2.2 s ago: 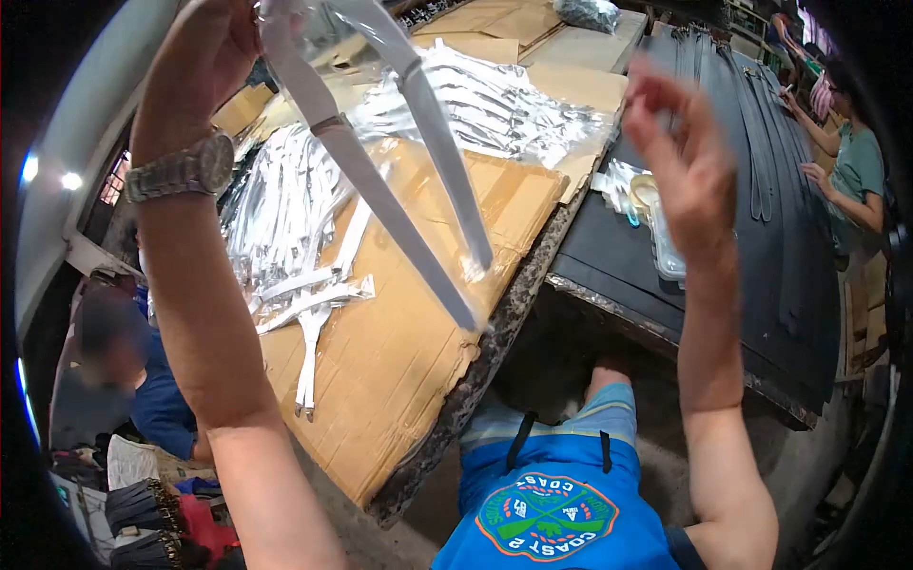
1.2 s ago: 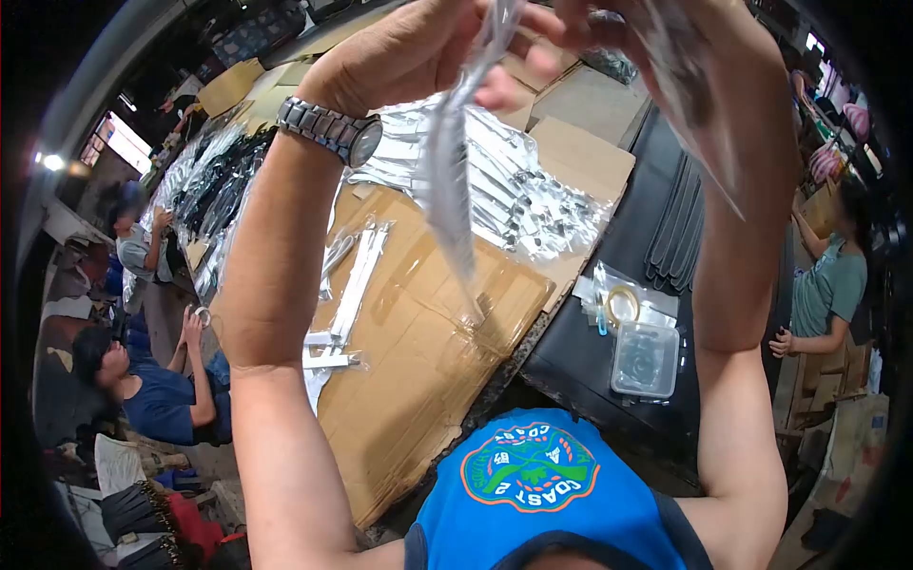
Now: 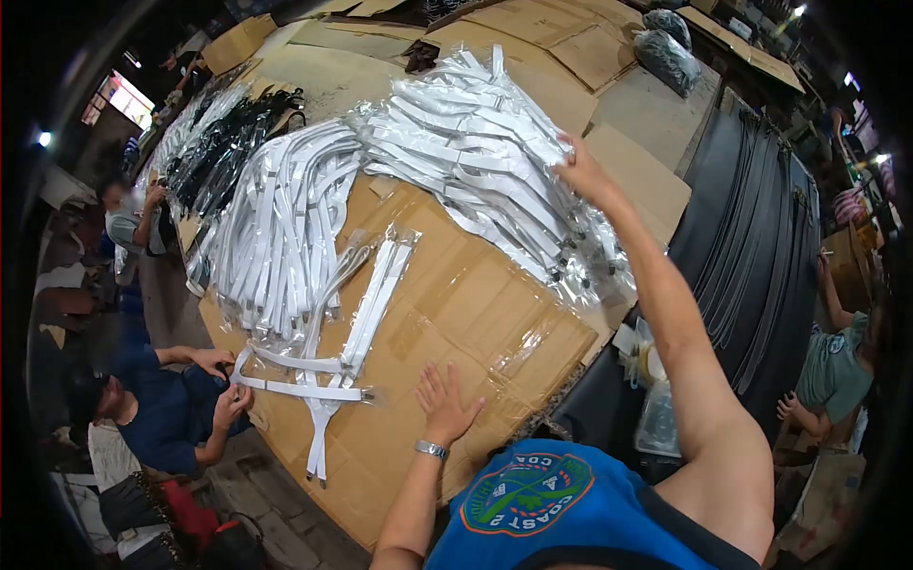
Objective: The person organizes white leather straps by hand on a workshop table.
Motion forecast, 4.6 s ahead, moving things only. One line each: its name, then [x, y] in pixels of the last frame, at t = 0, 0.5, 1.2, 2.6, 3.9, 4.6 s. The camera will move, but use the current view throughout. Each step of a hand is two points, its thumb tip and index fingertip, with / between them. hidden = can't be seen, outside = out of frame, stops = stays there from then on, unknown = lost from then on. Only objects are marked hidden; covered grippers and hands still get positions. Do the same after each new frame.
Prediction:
white Y-shaped suspenders: [334, 390] [334, 390] [328, 398] [437, 383] [441, 391] [441, 391]
left hand: [483, 401]/[447, 365] [410, 387]/[397, 374] [326, 446]/[315, 443] [482, 418]/[486, 409] [473, 431]/[468, 429] [623, 372]/[623, 367]
right hand: [552, 163]/[559, 136] [562, 176]/[563, 159] [569, 312]/[569, 288] [682, 412]/[686, 401] [643, 362]/[654, 368] [652, 386]/[656, 392]

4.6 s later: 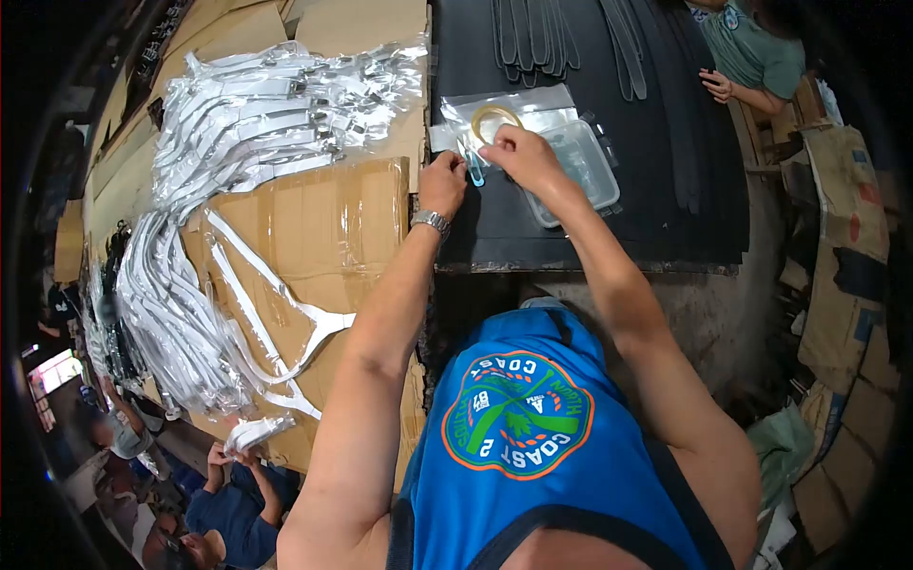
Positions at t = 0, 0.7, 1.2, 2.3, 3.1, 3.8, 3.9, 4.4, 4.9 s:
clear plastic sleeve: [465, 147] [478, 181] [488, 209] [468, 215] [416, 248] [419, 275] [419, 268] [431, 280] [435, 281]
left hand: [464, 166]/[462, 161] [415, 226]/[456, 246] [458, 225]/[464, 231] [439, 222]/[429, 218] [389, 279]/[390, 277] [407, 254]/[413, 260] [406, 254]/[412, 260] [427, 261]/[431, 271] [418, 254]/[424, 258]
right hand: [484, 152]/[500, 154] [450, 253]/[448, 253] [450, 280]/[444, 272] [519, 211]/[519, 182] [462, 245]/[468, 229] [434, 280]/[428, 244] [441, 269]/[435, 234] [449, 273]/[447, 267] [455, 300]/[453, 297]

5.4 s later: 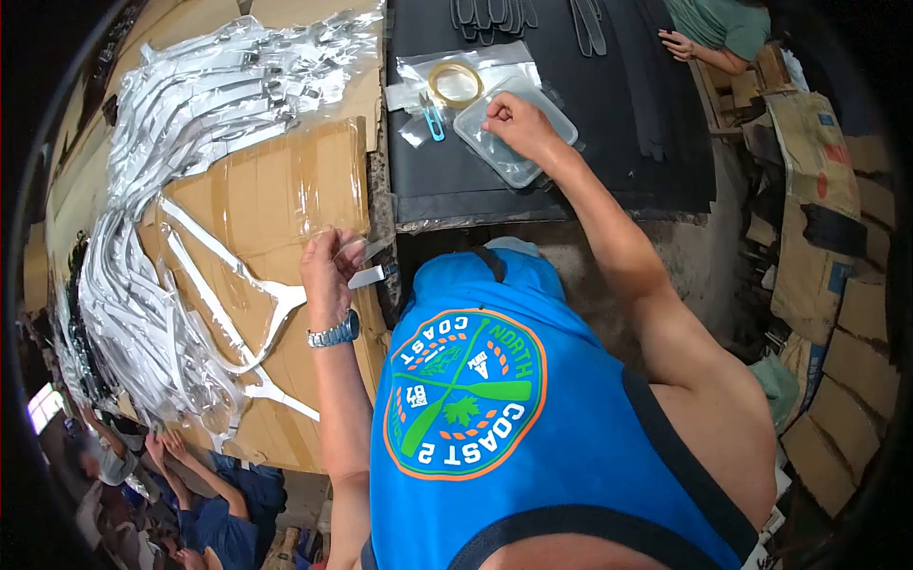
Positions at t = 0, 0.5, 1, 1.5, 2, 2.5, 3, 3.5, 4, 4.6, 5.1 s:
white Y-shaped suspenders: [284, 296] [284, 296] [284, 296] [284, 296] [284, 296] [284, 296] [291, 301] [272, 320] [263, 313] [275, 277] [158, 215]
clear plastic sleeve: [365, 252] [363, 256] [362, 252] [412, 262] [405, 282] [366, 298] [362, 337] [334, 332] [304, 324] [322, 331] [313, 363]
left hand: [327, 230]/[335, 234] [325, 238]/[333, 243] [329, 230]/[336, 226] [389, 249]/[395, 242] [384, 267]/[394, 264] [358, 299]/[368, 285] [328, 333]/[334, 317] [297, 323]/[303, 305] [269, 313]/[270, 306] [285, 323]/[297, 318] [283, 372]/[286, 369]
right hand: [485, 125]/[493, 118] [502, 121]/[510, 108] [473, 162]/[477, 133] [379, 198]/[375, 198] [357, 199]/[354, 191] [350, 253]/[352, 247] [376, 280]/[370, 264] [328, 316]/[322, 309] [344, 323]/[341, 314] [314, 250]/[308, 252] [153, 179]/[151, 168]

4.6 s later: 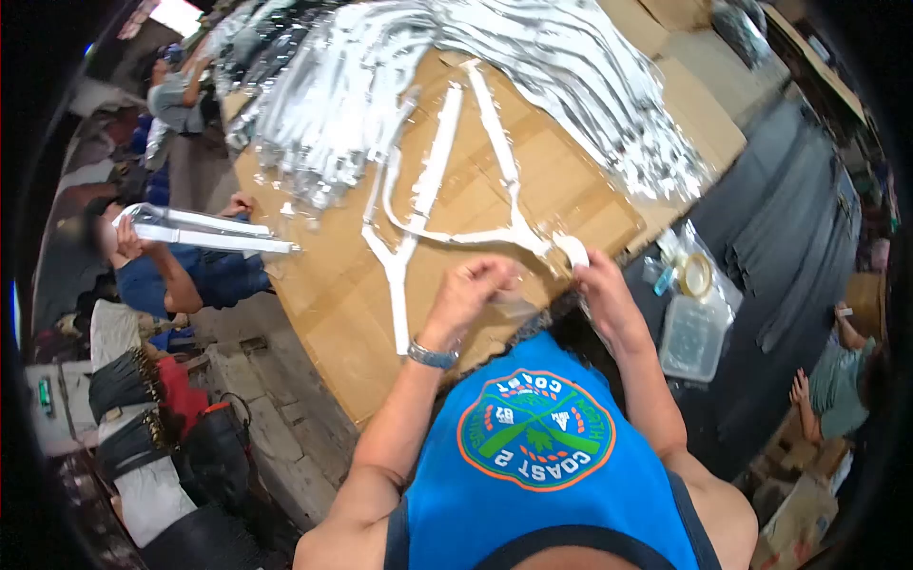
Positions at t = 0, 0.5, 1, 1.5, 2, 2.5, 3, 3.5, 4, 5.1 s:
white Y-shaped suspenders: [521, 232] [536, 99] [585, 195] [576, 214] [570, 233] [573, 236] [572, 239] [572, 233] [573, 235] [583, 220]
clear plastic sleeve: [516, 302] [428, 291] [493, 318] [525, 304] [516, 285] [510, 282] [511, 291] [519, 288] [523, 263] [562, 304]
left hand: [506, 266]/[511, 274] [403, 267]/[406, 268] [494, 277]/[494, 279] [511, 263]/[523, 267] [512, 247]/[514, 250] [503, 251]/[509, 255] [500, 264]/[502, 268] [504, 263]/[503, 266] [493, 229]/[502, 229] [554, 284]/[551, 280]
right hand: [577, 264]/[567, 257] [611, 110]/[608, 99] [550, 238]/[545, 238] [545, 287]/[535, 272] [536, 306]/[528, 295] [538, 306]/[533, 298] [545, 313]/[545, 305] [556, 308]/[550, 301] [552, 301]/[547, 294] [577, 247]/[572, 242]

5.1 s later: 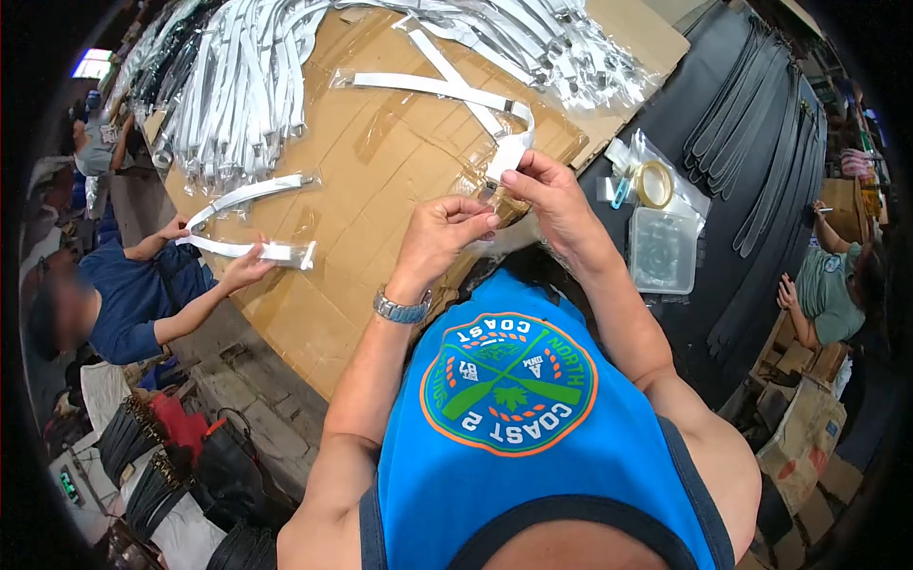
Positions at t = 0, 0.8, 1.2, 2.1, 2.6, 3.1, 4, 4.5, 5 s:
white Y-shaped suspenders: [514, 142] [518, 155] [521, 158] [505, 165] [502, 154] [478, 171] [490, 192] [512, 191] [529, 193]
clear plastic sleeve: [506, 239] [512, 255] [501, 262] [481, 270] [474, 282] [487, 251] [492, 242] [522, 237] [531, 233]
left hand: [492, 219]/[490, 215] [496, 228]/[492, 224] [498, 228]/[496, 224] [491, 234]/[495, 240] [480, 252]/[486, 256] [490, 213]/[495, 215] [474, 187]/[481, 186] [486, 193]/[486, 192] [515, 211]/[510, 211]
right hand: [508, 173]/[501, 169] [517, 182]/[510, 178] [515, 192]/[514, 189] [491, 211]/[495, 226] [513, 164]/[490, 177] [493, 173]/[491, 179] [496, 224]/[494, 223] [518, 203]/[505, 195] [528, 207]/[524, 210]

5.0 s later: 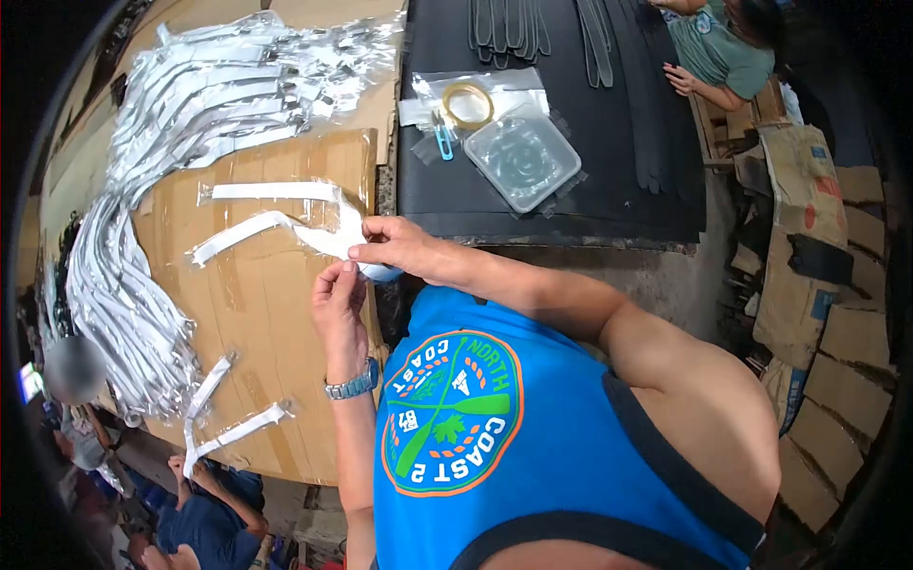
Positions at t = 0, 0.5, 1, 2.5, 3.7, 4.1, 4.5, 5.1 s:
white Y-shaped suspenders: [344, 239] [358, 229] [349, 231] [358, 238] [327, 254] [329, 257] [333, 250] [349, 257]
clear plastic sleeve: [375, 268] [386, 266] [382, 267] [389, 274] [373, 302] [373, 303] [375, 297] [380, 298]
left hand: [346, 266]/[345, 266] [350, 248]/[350, 247] [345, 248]/[347, 249] [353, 255]/[356, 256] [343, 276]/[359, 277] [340, 269]/[361, 263] [345, 261]/[357, 268] [358, 264]/[368, 256]
right hand: [351, 253]/[354, 254] [401, 241]/[396, 227] [584, 171]/[585, 180] [581, 153]/[586, 156] [361, 268]/[357, 252] [360, 269]/[362, 254] [362, 256]/[367, 243] [358, 243]/[336, 210]

